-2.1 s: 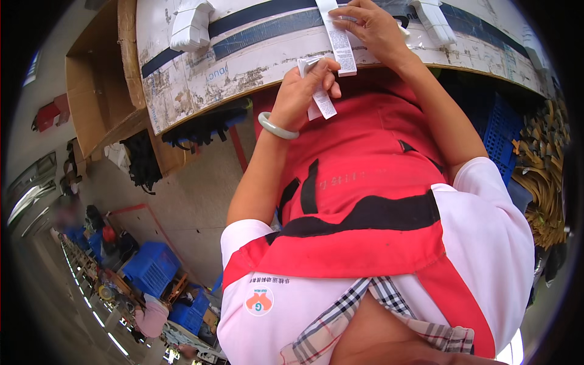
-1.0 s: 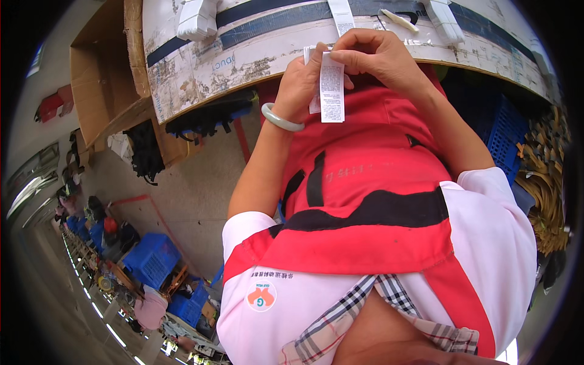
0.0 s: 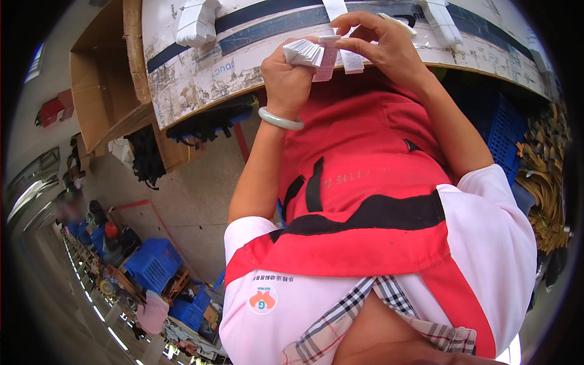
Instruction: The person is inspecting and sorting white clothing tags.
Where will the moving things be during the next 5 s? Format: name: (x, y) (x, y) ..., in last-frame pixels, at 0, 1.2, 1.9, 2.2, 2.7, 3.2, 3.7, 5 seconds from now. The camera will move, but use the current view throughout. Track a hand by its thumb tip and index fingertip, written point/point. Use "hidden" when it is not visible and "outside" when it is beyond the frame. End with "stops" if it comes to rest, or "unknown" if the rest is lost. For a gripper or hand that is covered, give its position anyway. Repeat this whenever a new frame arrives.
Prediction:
bundle of folded white tags: (303, 54) (317, 94) (331, 95) (320, 95) (321, 88) (304, 68) (299, 71) (315, 83)
white printed tag: (326, 58) (323, 107) hidden hidden hidden hidden hidden hidden
white printed tag: (343, 32) (343, 32) (343, 32) (343, 32) (344, 29) (326, 65) (327, 69) (323, 102)
left hand: (314, 56)/(318, 44) (326, 75)/(337, 82) (350, 96)/(354, 103) (338, 91)/(345, 99) (339, 86)/(345, 90) (321, 65)/(319, 54) (321, 69)/(316, 56) (328, 68)/(340, 73)
right hand: (341, 38)/(337, 32) (337, 69)/(326, 58) (341, 89)/(340, 89) (391, 20)/(393, 13) (346, 18)/(346, 9) (335, 58)/(328, 51) (338, 58)/(335, 55) (339, 33)/(333, 27)

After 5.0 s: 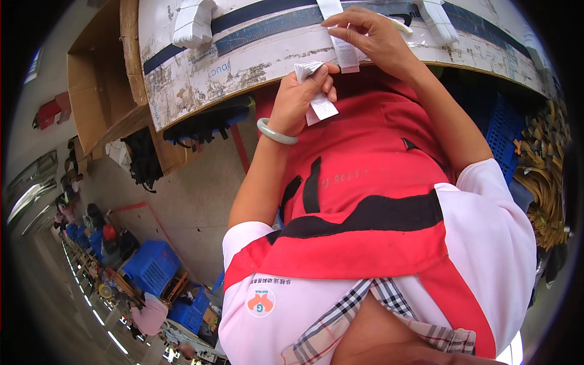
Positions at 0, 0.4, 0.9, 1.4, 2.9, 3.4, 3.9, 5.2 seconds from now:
bundle of folded white tags: (312, 82) (302, 64) (300, 66) (309, 90) (302, 56) (301, 61) (301, 63) (306, 52)
white printed tag: (339, 35) (333, 50) (328, 66) (324, 93) hidden hidden hidden hidden
white printed tag: hidden hidden (335, 24) (335, 24) (331, 66) (329, 70) (327, 69) hidden
white printed tag: hidden hidden hidden hidden (334, 22) (334, 22) (334, 22) (339, 35)
left hand: (326, 67)/(337, 72) (320, 60)/(317, 54) (318, 66)/(316, 54) (312, 58)/(337, 75) (316, 57)/(317, 47) (322, 59)/(320, 51) (323, 59)/(318, 49) (325, 50)/(321, 44)
right hand: (336, 33)/(330, 26) (339, 36)/(333, 30) (336, 55)/(333, 52) (327, 70)/(325, 74) (336, 41)/(331, 36) (338, 50)/(334, 45) (339, 53)/(333, 51) (335, 23)/(339, 17)

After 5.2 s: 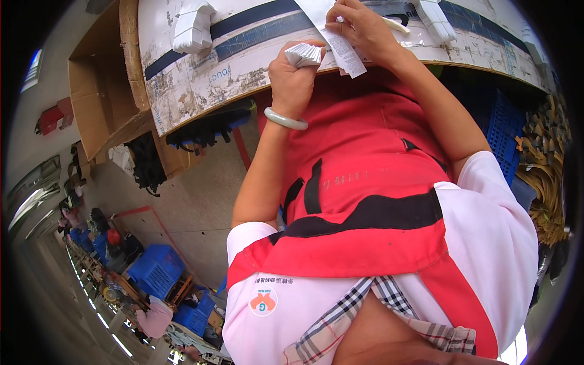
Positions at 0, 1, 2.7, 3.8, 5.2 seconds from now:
bundle of folded white tags: (304, 56) (305, 58) (304, 72) (311, 86) (308, 43)
white printed tag: (336, 38) (337, 41) (329, 68) (325, 105) hidden
left hand: (323, 53)/(318, 47) (324, 53)/(317, 40) (319, 68)/(318, 59) (321, 68)/(336, 74) (308, 50)/(318, 40)
right hand: (331, 26)/(335, 20) (331, 26)/(335, 21) (337, 59)/(332, 54) (331, 31)/(331, 27) (385, 20)/(386, 13)

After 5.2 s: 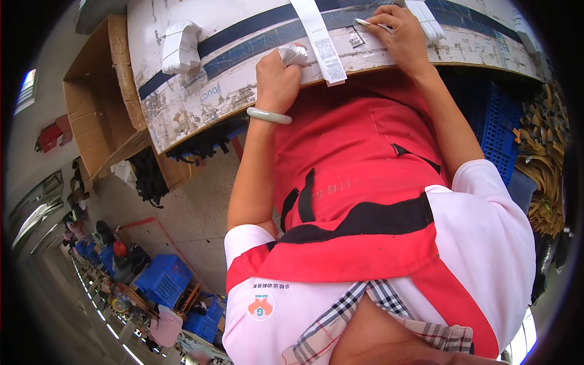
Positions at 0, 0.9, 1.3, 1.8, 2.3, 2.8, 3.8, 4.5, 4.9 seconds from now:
bundle of folded white tags: (293, 56) (288, 74) (290, 77) (295, 88) (285, 67) (283, 70) (293, 94) (286, 67) (284, 71)
white printed tag: (321, 40) (313, 78) (316, 86) (304, 108) hidden hidden hidden hidden hidden
white printed tag: hidden (312, 34) (312, 34) (312, 34) (320, 47) (310, 77) (305, 105) hidden hidden
white printed tag: hidden hidden hidden hidden hidden (311, 33) (311, 33) (306, 68) (308, 79)
left hand: (293, 62)/(303, 52) (299, 74)/(301, 61) (305, 73)/(306, 65) (303, 68)/(321, 73) (303, 65)/(302, 58) (295, 73)/(297, 60) (300, 71)/(322, 75) (298, 65)/(295, 54) (298, 71)/(299, 59)
right hand: (369, 24)/(369, 16) (322, 62)/(318, 54) (320, 67)/(321, 65) (317, 36)/(315, 30) (317, 33)/(313, 22) (318, 54)/(311, 45) (311, 70)/(312, 73) (317, 52)/(313, 47) (319, 60)/(315, 56)

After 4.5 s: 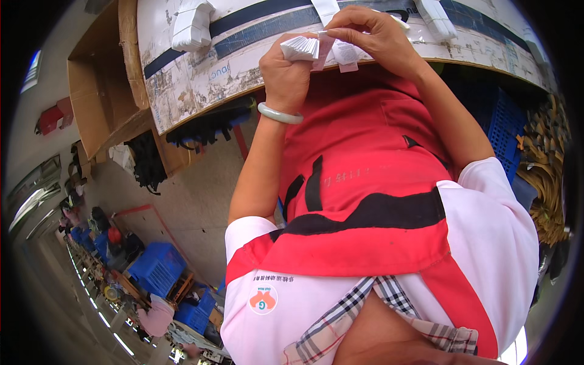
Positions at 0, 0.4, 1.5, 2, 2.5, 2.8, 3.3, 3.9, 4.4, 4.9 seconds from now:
bundle of folded white tags: (300, 49) (298, 53) (310, 77) (323, 78) (332, 105) (338, 106) (332, 100) (321, 85) (302, 64) (299, 67)
white printed tag: (322, 51) (322, 62) (314, 99) hidden hidden hidden hidden hidden hidden hidden
white printed tag: (328, 14) (328, 14) (328, 14) (328, 14) (328, 14) (328, 14) (328, 14) (338, 19) (323, 66) (324, 68)
left hand: (313, 48)/(310, 37) (312, 54)/(315, 42) (323, 59)/(332, 67) (343, 80)/(349, 89) (347, 96)/(349, 101) (353, 105)/(352, 114) (351, 100)/(356, 107) (341, 87)/(346, 85) (315, 66)/(315, 52) (319, 64)/(314, 53)
right hand: (334, 36)/(329, 32) (334, 44)/(330, 41) (330, 65)/(321, 48) (332, 68)/(328, 67) (339, 110)/(325, 79) (343, 108)/(334, 89) (381, 21)/(382, 13) (330, 20)/(327, 14) (336, 52)/(332, 47) (335, 54)/(331, 50)

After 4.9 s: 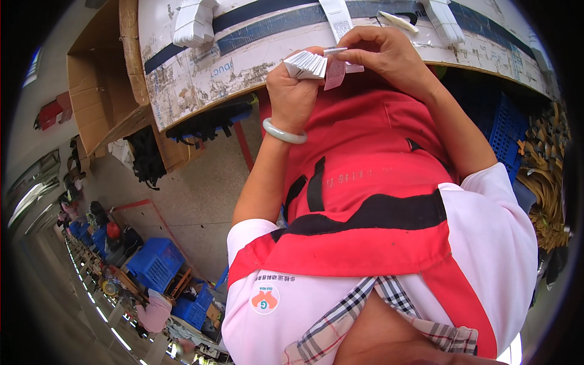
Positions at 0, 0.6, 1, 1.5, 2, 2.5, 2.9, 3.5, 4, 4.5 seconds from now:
bundle of folded white tags: (306, 66) (310, 80) (314, 78) (320, 64) (334, 64) (316, 60) (311, 56) (315, 62) (316, 65) (324, 92)
white printed tag: (334, 69) (335, 88) (319, 90) hidden hidden hidden hidden hidden hidden hidden
white printed tag: hidden hidden hidden hidden (344, 32) (346, 35) (335, 68) (339, 72) (340, 73) (338, 96)
left hand: (327, 64)/(322, 52) (325, 58)/(337, 68) (323, 60)/(338, 64) (334, 66)/(339, 56) (334, 65)/(339, 54) (326, 69)/(335, 56) (320, 62)/(325, 45) (325, 68)/(328, 54) (327, 71)/(331, 55) (317, 61)/(350, 76)
right hand: (343, 55)/(339, 51) (339, 68)/(338, 72) (329, 6)/(324, 4) outside (370, 38)/(365, 33) (348, 25)/(341, 17) (349, 45)/(342, 36) (348, 54)/(342, 48) (349, 57)/(345, 53) (345, 69)/(341, 69)

